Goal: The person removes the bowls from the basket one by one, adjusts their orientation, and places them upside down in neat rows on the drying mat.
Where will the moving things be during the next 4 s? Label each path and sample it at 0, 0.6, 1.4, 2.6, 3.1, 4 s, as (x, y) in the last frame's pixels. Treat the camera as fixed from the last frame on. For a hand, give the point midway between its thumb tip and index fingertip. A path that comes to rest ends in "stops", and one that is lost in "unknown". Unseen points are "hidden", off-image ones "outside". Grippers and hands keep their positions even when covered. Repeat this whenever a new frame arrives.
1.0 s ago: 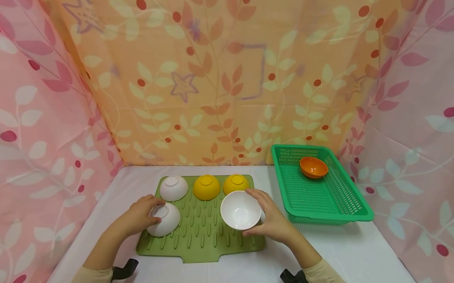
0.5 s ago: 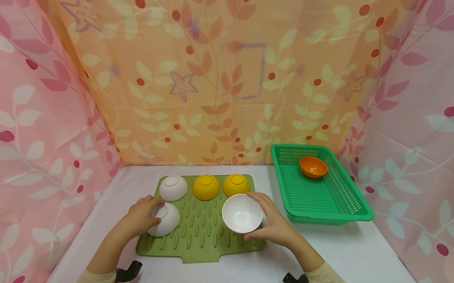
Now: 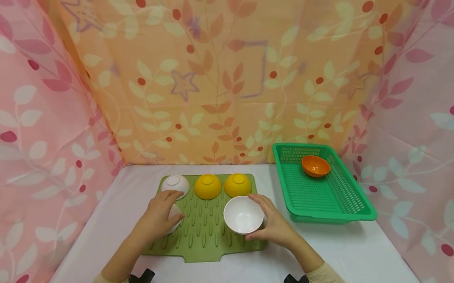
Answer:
white bowl: (243, 215) (237, 219) (228, 228) (228, 227) (230, 224) (226, 219)
left hand: (181, 206) (211, 222) (219, 230) (219, 228) (219, 228) (211, 220)
right hand: (247, 218) (240, 222) (231, 231) (234, 228) (236, 222) (238, 217)

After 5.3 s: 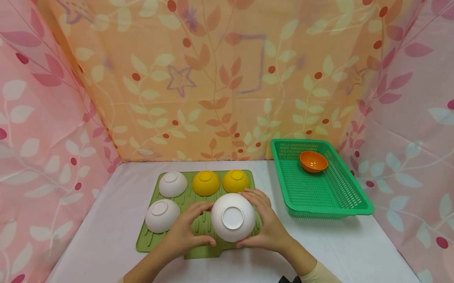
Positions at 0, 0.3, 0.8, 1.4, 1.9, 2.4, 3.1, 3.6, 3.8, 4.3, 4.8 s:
white bowl: (233, 217) (229, 221) (225, 218) (203, 207) (202, 211) stops
left hand: (215, 223) (215, 224) (211, 221) (192, 210) (192, 215) (193, 216) (201, 207) stops
right hand: (238, 223) (236, 223) (234, 218) (208, 208) (206, 213) (206, 214) (206, 214) (220, 199) (239, 179) (309, 135) (314, 155)

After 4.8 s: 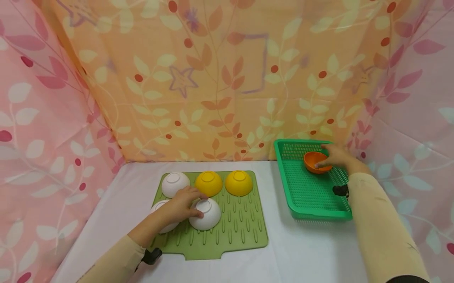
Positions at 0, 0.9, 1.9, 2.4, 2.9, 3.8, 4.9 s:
orange bowl: (317, 163) (316, 165) (293, 152) (264, 185) (247, 210) (237, 218) (228, 213)
left hand: (205, 210) (204, 210) (203, 209) (202, 209) (202, 209) (223, 220) (220, 219)
right hand: (318, 156) (317, 166) (292, 153) (263, 186) (245, 212) (235, 221) (236, 212)

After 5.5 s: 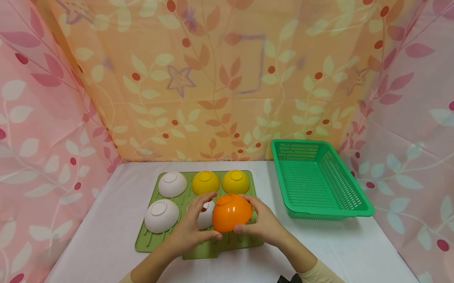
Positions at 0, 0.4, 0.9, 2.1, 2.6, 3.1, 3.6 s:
orange bowl: (231, 213) (229, 217) (226, 212) (238, 203) (238, 209) stops
left hand: (219, 216) (219, 217) (218, 216) (230, 205) (230, 210) stops
right hand: (234, 213) (232, 216) (235, 214) (246, 205) (245, 210) stops

